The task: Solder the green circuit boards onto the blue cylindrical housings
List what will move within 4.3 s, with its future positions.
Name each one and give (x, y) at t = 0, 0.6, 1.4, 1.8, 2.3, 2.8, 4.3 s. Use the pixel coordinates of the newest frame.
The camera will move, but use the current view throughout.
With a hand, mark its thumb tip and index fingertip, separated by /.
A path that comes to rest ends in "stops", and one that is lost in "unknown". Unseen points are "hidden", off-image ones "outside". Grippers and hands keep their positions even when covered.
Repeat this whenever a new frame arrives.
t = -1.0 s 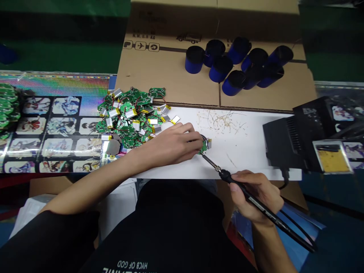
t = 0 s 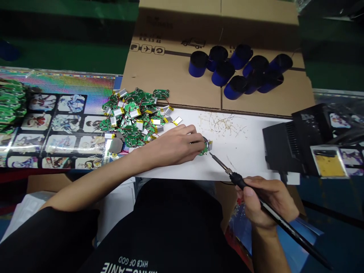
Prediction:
black soldering iron: (248, 191) (255, 172) (202, 146) (181, 125) (216, 137) (283, 147) (264, 150)
blue cylindrical housing with circuit board: (203, 146) (205, 145) (90, 21) (77, 21) (71, 38) stops
blue cylindrical housing: (198, 64) (198, 64) (198, 64) (198, 64) (198, 62) (195, 148) (196, 147)
green circuit board with battery: hidden hidden hidden hidden (185, 133) (221, 130) (232, 139)
left hand: (200, 150)/(197, 152) (201, 152)/(198, 152) (119, 63)/(101, 53) (110, 47)/(104, 39) (198, 76)/(194, 66) (198, 156)/(200, 140) (204, 144)/(209, 139)
right hand: (240, 185)/(245, 182) (250, 173)/(256, 162) (188, 152)/(185, 147) (177, 130)/(169, 127) (204, 138)/(201, 134) (244, 141)/(260, 137) (224, 151)/(246, 138)

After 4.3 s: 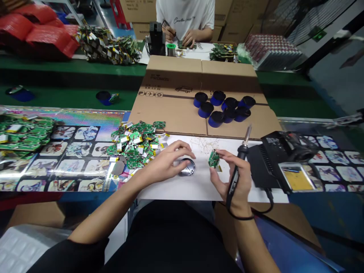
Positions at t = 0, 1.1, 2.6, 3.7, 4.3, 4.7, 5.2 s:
black soldering iron: (238, 167) (207, 176) (226, 186) (231, 197) (230, 197) (231, 198) (241, 194)
blue cylindrical housing: (187, 167) (191, 172) (194, 173) stops
green circuit board with battery: (214, 159) (191, 175) (194, 176) stops
left hand: (192, 164)/(196, 159) (192, 169)/(187, 169) (189, 177)/(189, 179) stops
right hand: (210, 170)/(222, 158) (194, 184)/(192, 175) (218, 185)/(216, 175) (219, 192)/(221, 189) (217, 192)/(219, 189) (216, 191)/(219, 190) (232, 187)/(235, 187)

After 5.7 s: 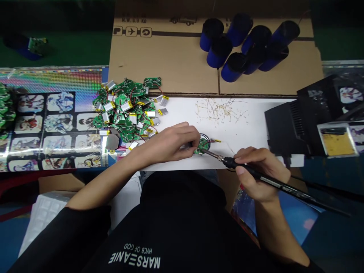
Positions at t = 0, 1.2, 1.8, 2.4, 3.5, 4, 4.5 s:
black soldering iron: (250, 171) (249, 169) (251, 170) (273, 161) (228, 149) (225, 149) (258, 175)
right hand: (233, 164)/(237, 163) (230, 162)/(236, 162) (234, 163)/(240, 164) (278, 160)/(254, 140) (204, 151)/(208, 143) (206, 152)/(208, 144) (248, 171)/(254, 161)

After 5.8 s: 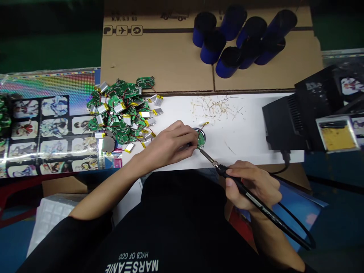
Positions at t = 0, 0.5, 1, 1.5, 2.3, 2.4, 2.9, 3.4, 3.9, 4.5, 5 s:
black soldering iron: (239, 184) (239, 185) (271, 167) (260, 152) (259, 150) (259, 152) (241, 156) (230, 150) (231, 152) (249, 131) (265, 131)
blue cylindrical housing: (198, 137) (199, 137) (201, 137) (211, 130) (208, 132) (208, 134) (43, 9) (39, 17) outside stops
green circuit board with battery: (200, 140) (201, 140) (202, 141) (216, 132) (215, 134) (216, 134) outside (35, 7) outside stops
green circuit board with battery: (145, 82) (145, 82) (145, 82) (145, 82) (145, 82) (145, 82) (145, 82) (145, 82) (145, 85) (211, 121) (234, 114)
left hand: (197, 147)/(197, 148) (197, 146)/(197, 148) (197, 146)/(197, 148) (195, 146)/(197, 148) (195, 151)/(199, 135) (195, 149)/(200, 135) (109, 63)/(79, 36) (76, 35)/(66, 25) (151, 93)/(148, 85) (211, 128)/(222, 116) (246, 106)/(230, 95)
right hand: (225, 175)/(226, 173) (227, 175)/(226, 175) (262, 157)/(268, 155) (251, 144)/(258, 139) (250, 143)/(253, 137) (249, 145)/(255, 138) (227, 151)/(226, 142) (219, 150)/(216, 145) (219, 151)/(217, 146) (219, 125)/(237, 120) (221, 129)/(254, 118)

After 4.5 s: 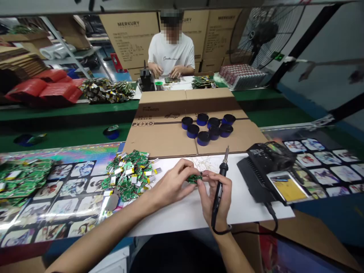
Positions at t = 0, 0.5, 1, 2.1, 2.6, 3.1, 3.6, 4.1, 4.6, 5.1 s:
black soldering iron: (220, 186) (230, 186) (233, 192) (209, 196) (200, 197) (200, 198) (201, 197) (203, 198) (207, 189) (204, 191)
blue cylindrical housing: (193, 131) (193, 131) (193, 131) (181, 187) (183, 189) stops
green circuit board with battery: (194, 179) (207, 174) (211, 179) (190, 192) (184, 193) (183, 191) (183, 192) stops
left hand: (194, 184)/(199, 175) (209, 170)/(202, 161) (191, 136)/(191, 133) (182, 179)/(180, 181) (179, 184)/(179, 186) (178, 185)/(179, 186) (177, 185)/(178, 185) (182, 191)/(184, 192) stops
right hand: (200, 182)/(210, 178) (203, 184)/(218, 177) (210, 190)/(221, 181) (195, 201)/(194, 190) (189, 201)/(185, 192) (188, 201)/(183, 195) (188, 201)/(185, 194) (188, 203)/(188, 191) (196, 189)/(195, 181) (187, 189)/(191, 183)

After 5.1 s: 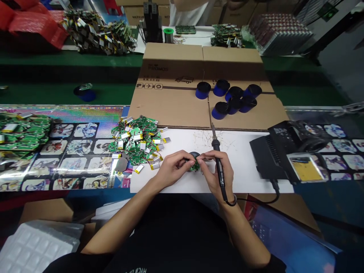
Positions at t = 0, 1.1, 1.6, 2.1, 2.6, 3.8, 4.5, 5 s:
black soldering iron: (218, 163) (211, 162) (213, 167) (233, 171) (246, 183) (232, 183) (233, 182) (235, 182)
left hand: (196, 162)/(195, 163) (192, 159)/(190, 162) (191, 164)/(190, 166) (190, 165)/(190, 169) (188, 164)/(189, 168) (188, 164)/(189, 168) stops
right hand: (200, 160)/(205, 154) (196, 162)/(197, 158) (195, 171)/(198, 164) (226, 171)/(225, 157) (235, 175)/(236, 174) (218, 179)/(223, 180) (218, 177)/(223, 178) (223, 177)/(227, 178)

